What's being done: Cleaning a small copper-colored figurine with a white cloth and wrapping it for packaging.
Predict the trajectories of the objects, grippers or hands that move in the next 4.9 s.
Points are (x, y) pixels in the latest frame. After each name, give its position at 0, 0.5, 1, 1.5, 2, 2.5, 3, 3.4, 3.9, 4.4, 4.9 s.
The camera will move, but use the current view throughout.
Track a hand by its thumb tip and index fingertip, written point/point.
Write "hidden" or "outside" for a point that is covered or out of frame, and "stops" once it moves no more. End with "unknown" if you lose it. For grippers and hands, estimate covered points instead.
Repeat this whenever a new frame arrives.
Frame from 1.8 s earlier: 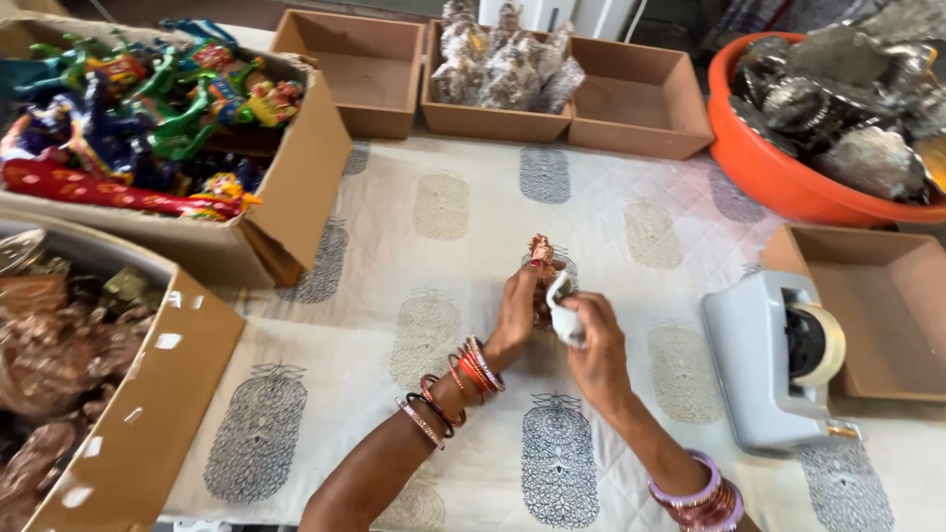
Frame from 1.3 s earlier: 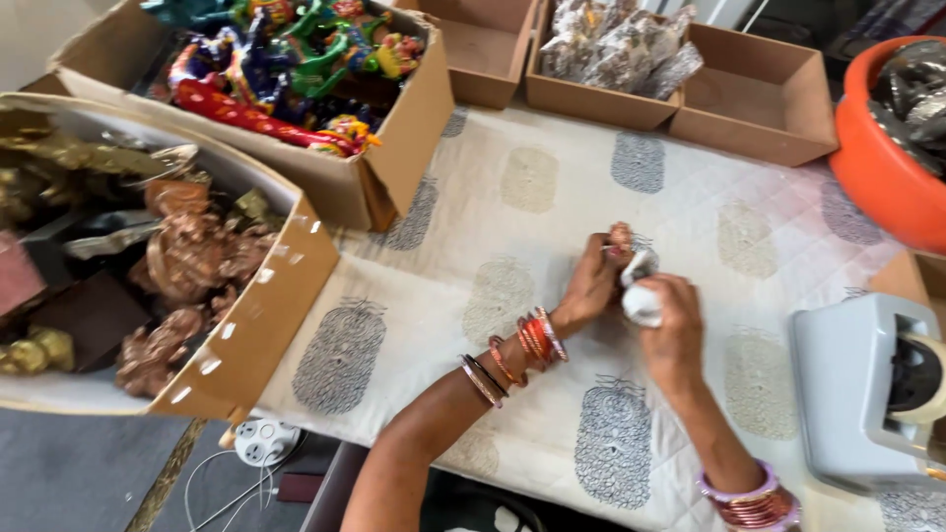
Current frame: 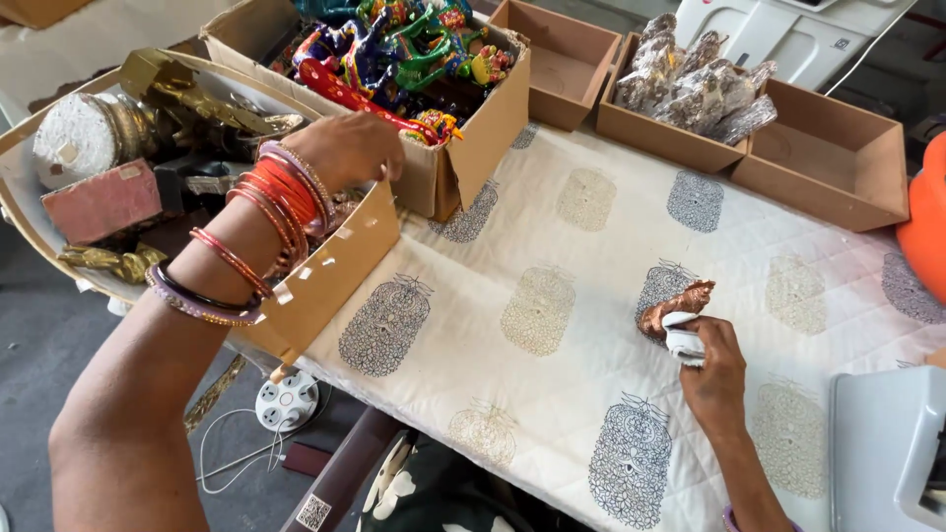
white cloth: (683, 338) (682, 340) (680, 342) (681, 338) (681, 336) (680, 336) (682, 335) (682, 335) (675, 340) (713, 335) (681, 341)
left hand: (378, 172)/(391, 173) (376, 188)/(378, 184) (389, 136)/(412, 137) (401, 406)/(409, 403) (361, 409)/(365, 409) (374, 383)/(383, 373) (382, 380)/(381, 328) (406, 385)/(405, 372) (669, 272)/(671, 257) (704, 290)/(702, 276) (699, 278)/(699, 258)
right hand: (688, 352)/(686, 323) (688, 358)/(685, 326) (687, 363)/(682, 330) (684, 357)/(682, 323) (684, 353)/(683, 323) (683, 353)/(682, 321) (685, 353)/(684, 322) (682, 349)/(685, 321) (679, 350)/(681, 319) (710, 348)/(717, 324) (682, 357)/(686, 330)

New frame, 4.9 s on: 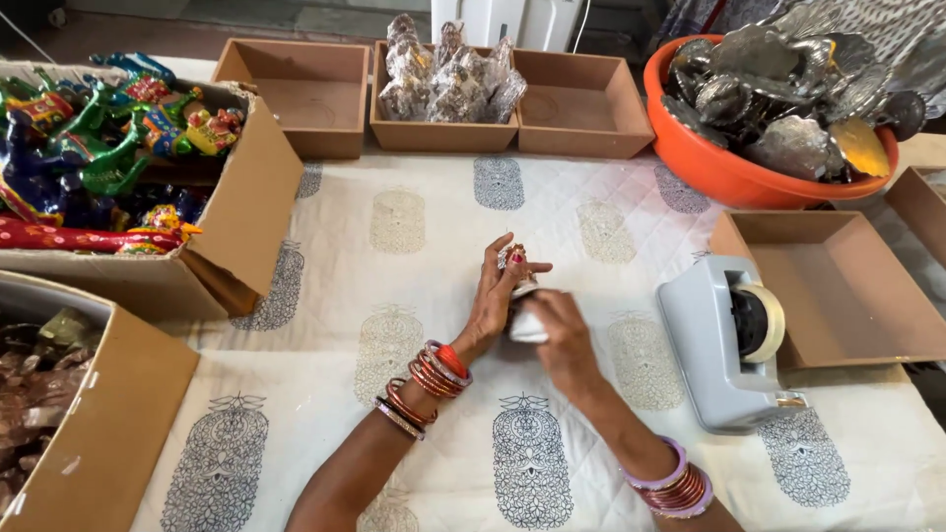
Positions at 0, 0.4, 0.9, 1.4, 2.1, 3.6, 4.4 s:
small copper figurine: (514, 275) (515, 293) (511, 305) (524, 324) (526, 311) (466, 262) (488, 256)
white cloth: (528, 318) (541, 308) (561, 322) (561, 322) (561, 322) (561, 322) (484, 266)
left hand: (516, 255)/(513, 233) (505, 253)/(509, 230) (512, 269)/(540, 251) (535, 290)/(564, 267) (543, 293)/(554, 267) (442, 238)/(456, 230) (473, 242)/(493, 235)
right hand: (539, 327)/(529, 303) (561, 327)/(542, 298) (548, 333)/(546, 276) (561, 288)/(558, 277) (712, 406)/(699, 391) (513, 358)/(507, 300) (508, 278)/(487, 266)

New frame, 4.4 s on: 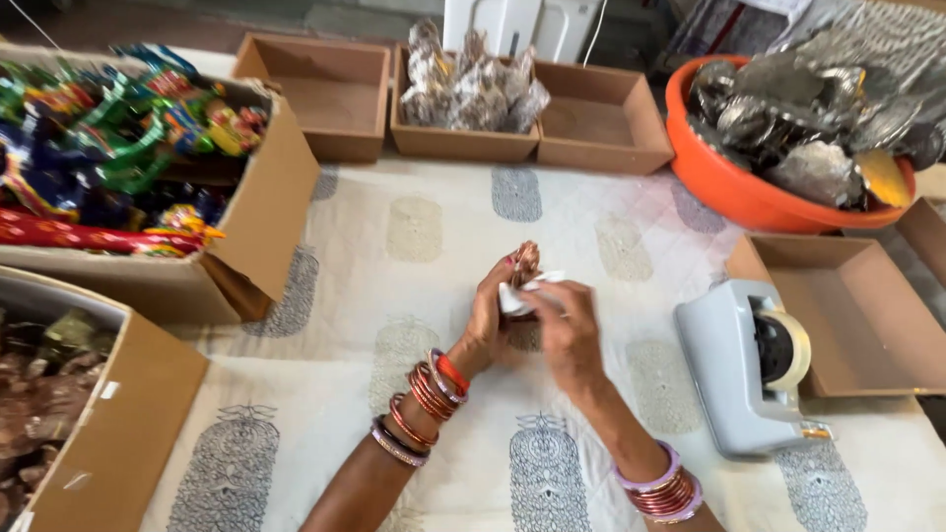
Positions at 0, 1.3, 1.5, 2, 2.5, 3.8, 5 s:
white cloth: (525, 294) (529, 300) (553, 296) (527, 307) (543, 302) (570, 309) (536, 303)
left hand: (509, 265)/(528, 257) (488, 266)/(528, 271) (484, 265)/(522, 267) (483, 267)/(527, 271) (482, 265)/(522, 275) (496, 267)/(524, 276) (489, 262)/(528, 284)
right hand: (545, 306)/(525, 292) (518, 326)/(519, 307) (548, 303)/(551, 295) (514, 326)/(520, 319) (540, 304)/(546, 302) (574, 304)/(579, 298) (532, 318)/(532, 304)

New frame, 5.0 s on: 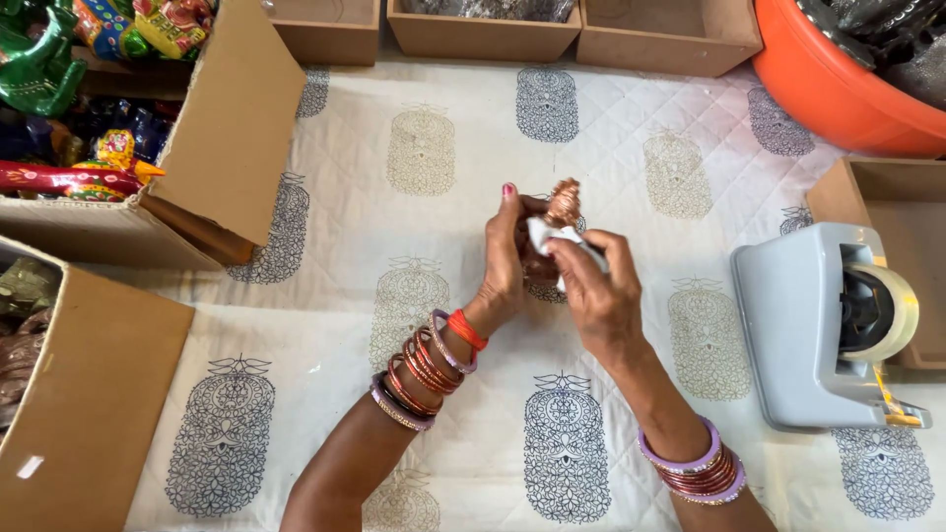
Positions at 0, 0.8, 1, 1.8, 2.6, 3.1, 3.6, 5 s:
white cloth: (559, 241) (592, 233) (592, 234) (551, 244) (559, 252) (568, 258) (579, 257) (570, 260)
left hand: (504, 189)/(551, 216) (488, 175)/(538, 197) (488, 175)/(537, 198) (502, 176)/(551, 203) (516, 183)/(563, 211) (504, 179)/(549, 202) (512, 187)/(553, 209) (515, 194)/(546, 203)
right hand: (553, 256)/(554, 240) (590, 241)/(587, 226) (602, 226)/(590, 212) (563, 258)/(554, 236) (558, 258)/(549, 239) (562, 254)/(563, 242) (569, 249)/(579, 245) (560, 249)/(565, 249)

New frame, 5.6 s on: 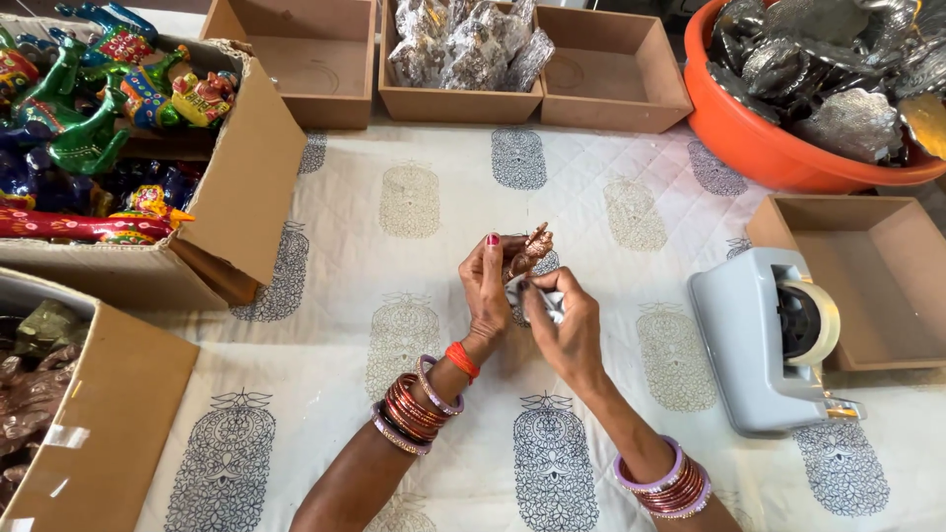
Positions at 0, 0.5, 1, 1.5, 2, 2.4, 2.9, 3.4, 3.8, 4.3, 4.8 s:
white cloth: (535, 299) (546, 296) (549, 274) (528, 288) (538, 288) (536, 293) (537, 291) (529, 262) (526, 291) (525, 278) (531, 279)
left hand: (494, 236)/(523, 241) (495, 238)/(523, 246) (471, 229)/(508, 243) (486, 228)/(520, 248) (481, 227)/(512, 248) (491, 231)/(522, 253) (489, 230)/(518, 249) (478, 223)/(518, 242) (481, 225)/(517, 245) stops
right hand: (528, 291)/(530, 290) (540, 285)/(538, 285) (544, 275)/(545, 256) (523, 289)/(521, 272) (532, 284)/(538, 275) (525, 287)/(530, 277) (532, 284)/(539, 282) (537, 288)/(531, 270) (528, 299)/(519, 288) (530, 292)/(522, 276) (543, 286)/(519, 274)

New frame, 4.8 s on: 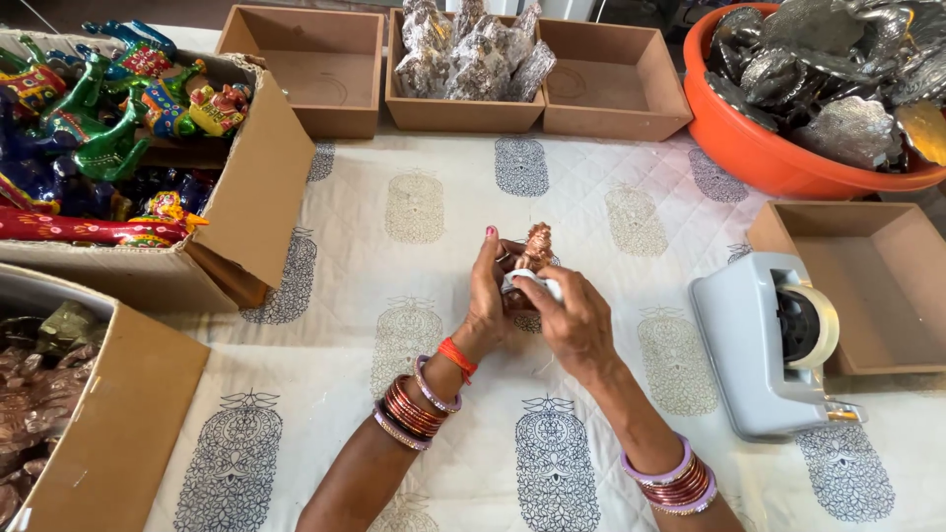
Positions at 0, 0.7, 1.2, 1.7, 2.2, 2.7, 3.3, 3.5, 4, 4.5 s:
small copper figurine: (531, 265) (506, 262) (513, 264) (512, 262) (514, 261) (513, 260) (526, 272) (532, 274) (523, 272) (525, 271)
white cloth: (532, 282) (563, 270) (543, 277) (533, 278) (530, 271) (536, 272) (533, 268) stops
left hand: (490, 231)/(524, 253) (464, 230)/(503, 242) (472, 229)/(511, 244) (475, 226)/(513, 248) (474, 224)/(515, 244) (476, 224)/(514, 242) (490, 229)/(524, 253) (498, 233)/(524, 257) (487, 227)/(519, 252) (489, 228)/(521, 255)
right hand: (543, 289)/(520, 277) (569, 277)/(561, 259) (556, 291)/(528, 276) (547, 292)/(520, 277) (548, 290)/(525, 270) (552, 287)/(531, 270) (548, 283)/(532, 269) (561, 280)/(547, 264) (554, 285)/(534, 264) (549, 287)/(533, 265)

